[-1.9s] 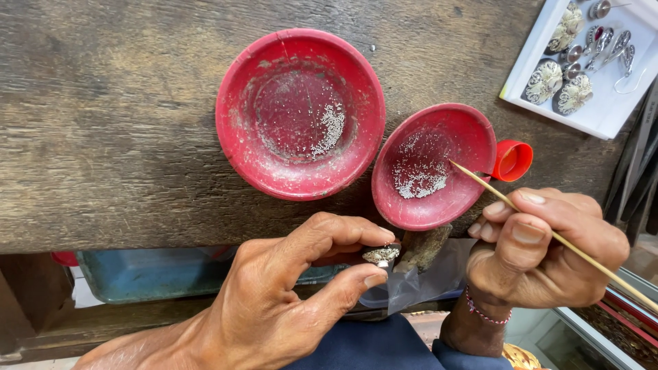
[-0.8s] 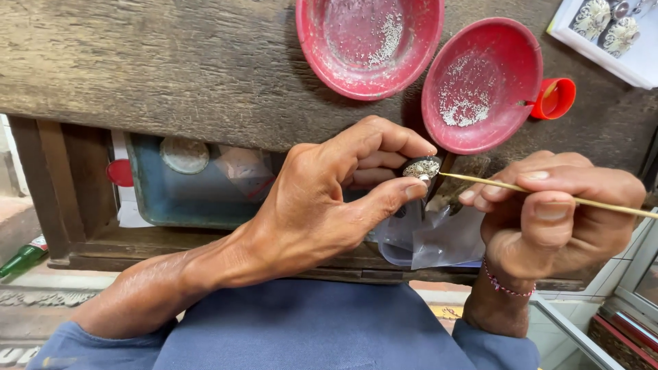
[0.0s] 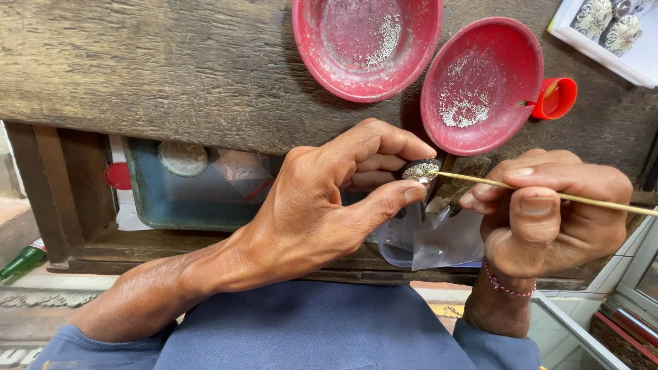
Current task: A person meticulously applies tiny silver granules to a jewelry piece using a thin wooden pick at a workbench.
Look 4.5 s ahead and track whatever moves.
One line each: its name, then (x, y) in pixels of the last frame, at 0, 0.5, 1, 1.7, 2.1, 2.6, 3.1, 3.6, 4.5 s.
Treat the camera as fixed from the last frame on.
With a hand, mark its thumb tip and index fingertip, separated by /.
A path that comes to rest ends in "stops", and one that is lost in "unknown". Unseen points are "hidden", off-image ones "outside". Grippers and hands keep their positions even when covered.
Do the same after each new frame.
ornate silver jewelry piece: (421, 172) (421, 171) (423, 171) (424, 169) (425, 168) (427, 169) (429, 164) stops
thin wooden pick: (551, 194) (549, 193) (553, 199) (554, 210) (553, 208) (562, 207) (615, 170) (583, 173) (563, 175)
left hand: (421, 194)/(428, 157) (421, 194)/(427, 157) (422, 193)/(429, 157) (424, 191)/(430, 157) (425, 190)/(428, 154) (426, 192)/(432, 155) (424, 184)/(432, 149) (423, 177)/(433, 143) (425, 177)/(433, 142)
right hand: (537, 181)/(532, 176) (538, 183)/(530, 173) (543, 195)/(541, 182) (539, 199)/(516, 181) (533, 192)/(507, 179) (548, 193)/(528, 182) (577, 140)/(587, 135) (552, 144)/(553, 141) (530, 148)/(532, 152)

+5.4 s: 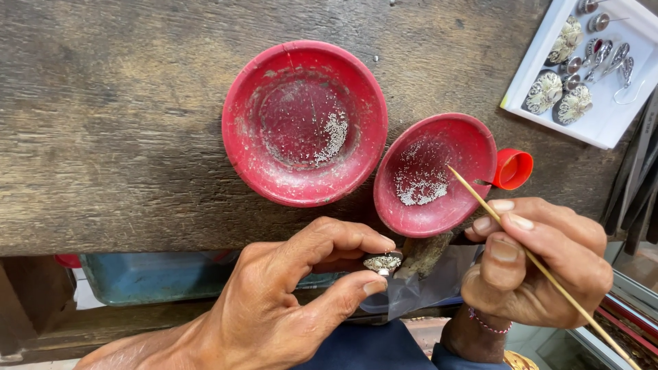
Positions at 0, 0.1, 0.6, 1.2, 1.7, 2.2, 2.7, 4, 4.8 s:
ornate silver jewelry piece: (382, 262) (382, 263) (383, 262) (368, 268) (369, 267) (372, 266) (373, 266) (372, 280) (371, 278)
thin wooden pick: (542, 267) (541, 268) (540, 268) (541, 273) (547, 272) (544, 269) (552, 265) (516, 304) (512, 299)
left hand: (379, 284)/(387, 245) (378, 284)/(386, 244) (377, 283)/(386, 245) (365, 286)/(372, 253) (367, 287)/(375, 249) (368, 286)/(376, 248) (370, 289)/(378, 251) (373, 303)/(374, 264) (372, 301)/(373, 265)
right hand: (511, 233)/(522, 228) (508, 233)/(520, 226) (509, 236)/(520, 228) (503, 226)/(511, 219) (503, 223)/(512, 218) (504, 222)/(512, 220) (512, 227)/(519, 221) (489, 296)/(487, 271) (486, 291)/(486, 268)

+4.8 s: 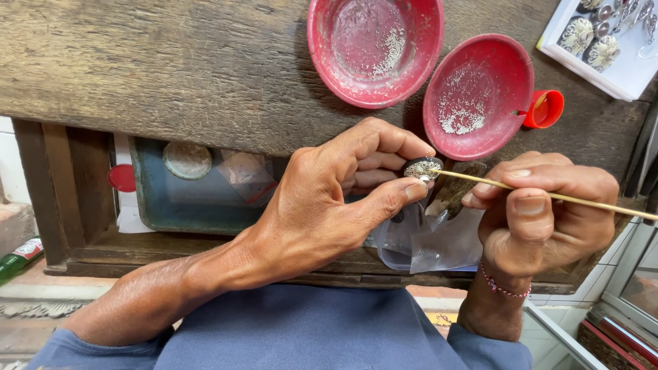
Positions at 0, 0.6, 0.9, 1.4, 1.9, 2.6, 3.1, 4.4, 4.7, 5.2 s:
ornate silver jewelry piece: (423, 170) (422, 170) (422, 170) (424, 170) (424, 174) (434, 184) (432, 192) (429, 184) stops
thin wooden pick: (551, 195) (550, 196) (548, 196) (553, 196) (590, 197) (618, 254) (606, 223) outside outside outside
left hand: (422, 192)/(425, 157) (423, 190)/(426, 160) (424, 191)/(425, 159) (424, 191)/(427, 157) (424, 197)/(424, 161) (433, 207)/(433, 168) (432, 217)/(437, 177) (423, 207)/(426, 169) stops
right hand: (528, 185)/(525, 177) (533, 188)/(524, 178) (531, 186)/(525, 177) (549, 191)/(539, 178) (541, 179)/(580, 154) (591, 194)/(596, 184) (588, 181)/(591, 171) (649, 151)/(633, 146) (641, 146)/(630, 143) (657, 149)/(642, 148)

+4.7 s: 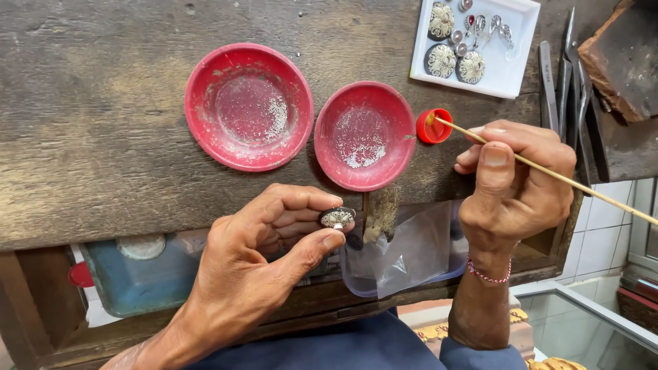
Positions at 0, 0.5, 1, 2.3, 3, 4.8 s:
thin wooden pick: (546, 171) (543, 166) (482, 206) (447, 227) (449, 225) (443, 224)
right hand: (502, 144)/(501, 140) (513, 144)/(510, 142) (496, 206)/(484, 193) (427, 221)/(423, 208) stops

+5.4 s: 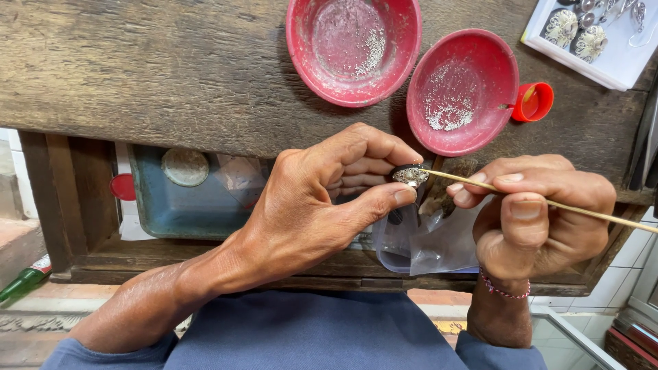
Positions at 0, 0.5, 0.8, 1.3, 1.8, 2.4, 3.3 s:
thin wooden pick: (541, 200) (542, 202) (541, 202) (538, 201) (536, 199) (535, 197) (591, 185)
right hand: (526, 188)/(512, 180) (526, 190)/(513, 183) (525, 192)/(514, 182) (524, 192)/(512, 182) (526, 189)/(512, 181) (525, 188)/(513, 178) (608, 174)/(585, 172)

